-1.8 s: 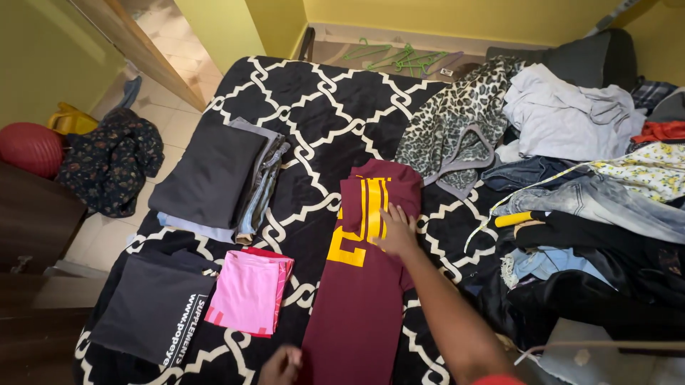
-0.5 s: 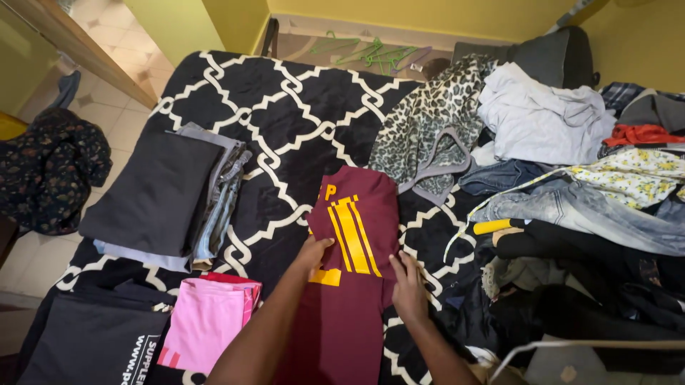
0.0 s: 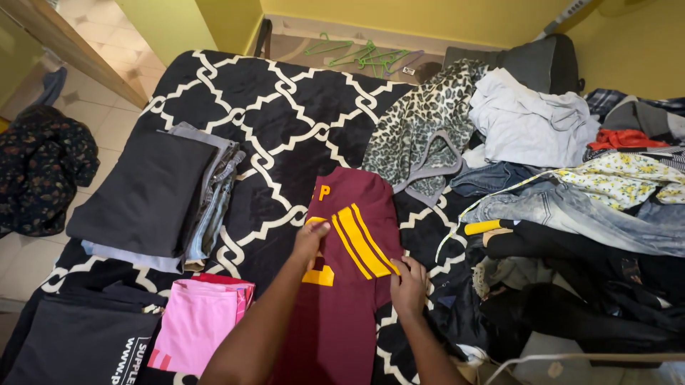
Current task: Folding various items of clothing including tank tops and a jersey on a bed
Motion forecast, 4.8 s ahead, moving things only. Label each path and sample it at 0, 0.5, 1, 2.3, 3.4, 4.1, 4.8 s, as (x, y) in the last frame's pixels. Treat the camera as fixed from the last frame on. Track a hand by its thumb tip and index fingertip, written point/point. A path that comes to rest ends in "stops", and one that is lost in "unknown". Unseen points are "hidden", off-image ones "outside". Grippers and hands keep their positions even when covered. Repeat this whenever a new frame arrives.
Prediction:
maroon jersey with yellow print: (345, 273) (343, 284) (330, 325) outside (329, 328) outside outside
left hand: (326, 225)/(324, 224) (317, 309)/(289, 291) outside outside outside outside (320, 367)/(305, 360)
right hand: (395, 275)/(392, 261) (382, 336)/(388, 328) outside outside outside outside outside

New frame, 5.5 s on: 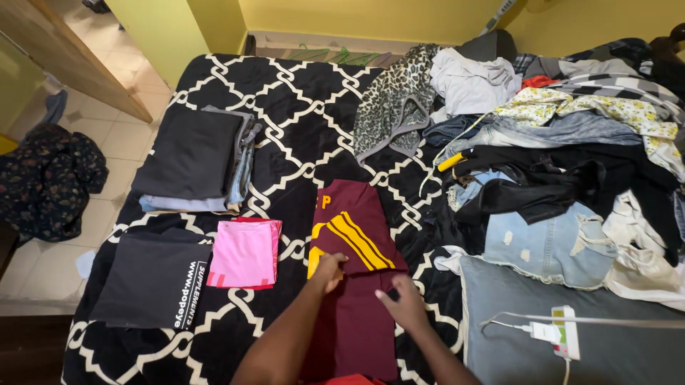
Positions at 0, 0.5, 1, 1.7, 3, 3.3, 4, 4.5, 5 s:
maroon jersey with yellow print: (355, 278) (352, 273) (354, 274) (349, 271) stops
left hand: (348, 257)/(346, 250) (371, 259)/(369, 238) (365, 220)/(363, 227) (358, 231)/(357, 234) (351, 221)/(342, 220) (343, 210)/(334, 193) (329, 215)/(319, 211) (343, 232)/(339, 215) (310, 301)/(301, 297)
right hand: (379, 292)/(394, 289) (365, 248)/(384, 231) (379, 251)/(383, 241) (374, 267)/(364, 274) (347, 255)/(346, 253) (353, 273)/(350, 270) (366, 299)/(359, 288) (366, 297)/(361, 282) (389, 331)/(397, 320)

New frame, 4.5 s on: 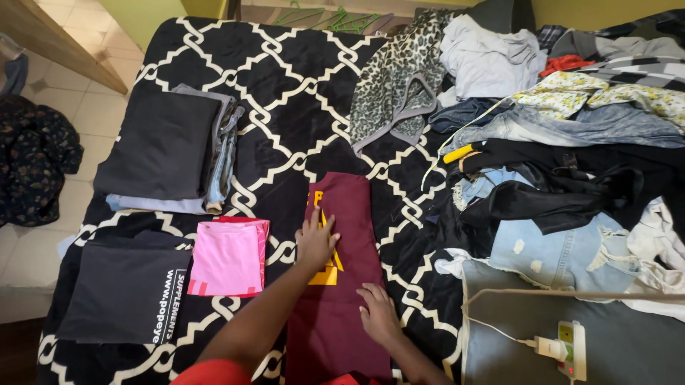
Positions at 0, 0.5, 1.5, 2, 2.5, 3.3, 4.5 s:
maroon jersey with yellow print: (342, 273) (342, 276) (341, 281) (343, 287) (344, 275) (343, 311) (349, 255)
left hand: (340, 237)/(335, 217) (303, 312)/(294, 306) (309, 312)/(308, 306) (314, 325)/(320, 301) (297, 303)/(287, 292) outside (326, 259)/(317, 257)
right hand: (364, 308)/(359, 291) (387, 340)/(396, 328) (369, 321)/(374, 312) (367, 330)/(368, 314) (380, 322)/(394, 310) outside (372, 258)/(393, 247)

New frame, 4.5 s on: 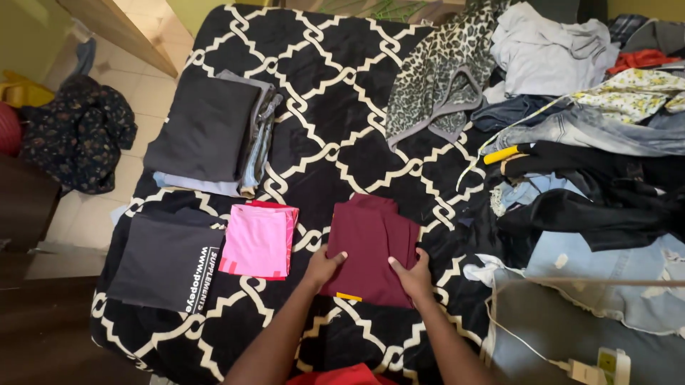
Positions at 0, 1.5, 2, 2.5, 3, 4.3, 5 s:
left hand: (347, 254)/(338, 250) (340, 212)/(331, 205) (335, 208)/(332, 201) (332, 266)/(321, 264) (330, 269)/(325, 271) (336, 232)/(332, 232) (350, 241)/(337, 235)
right hand: (393, 258)/(416, 249) (410, 219)/(412, 223) (426, 211)/(423, 215) (401, 265)/(404, 264) (410, 262)/(412, 261) (386, 240)/(402, 241) (379, 250)/(386, 241)

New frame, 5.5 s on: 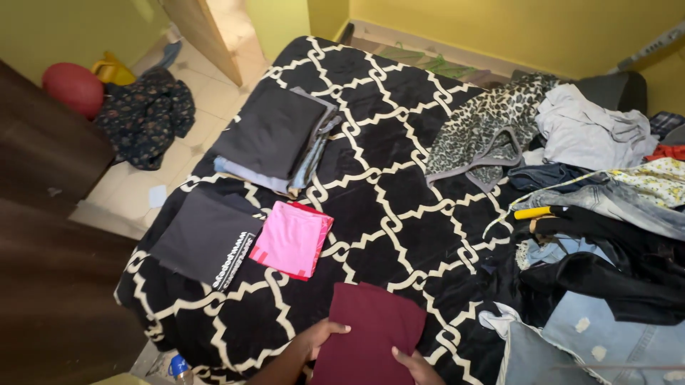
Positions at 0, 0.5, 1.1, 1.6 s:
maroon jersey with yellow print: (369, 332) (301, 325) (98, 190) (198, 231)
left hand: (349, 330)/(355, 324) (271, 324)/(275, 308) (120, 252)/(114, 238) (197, 272)/(212, 243)
right hand: (394, 345)/(389, 336) (375, 333)/(369, 328) (403, 362)/(398, 358) (406, 370)/(403, 368)

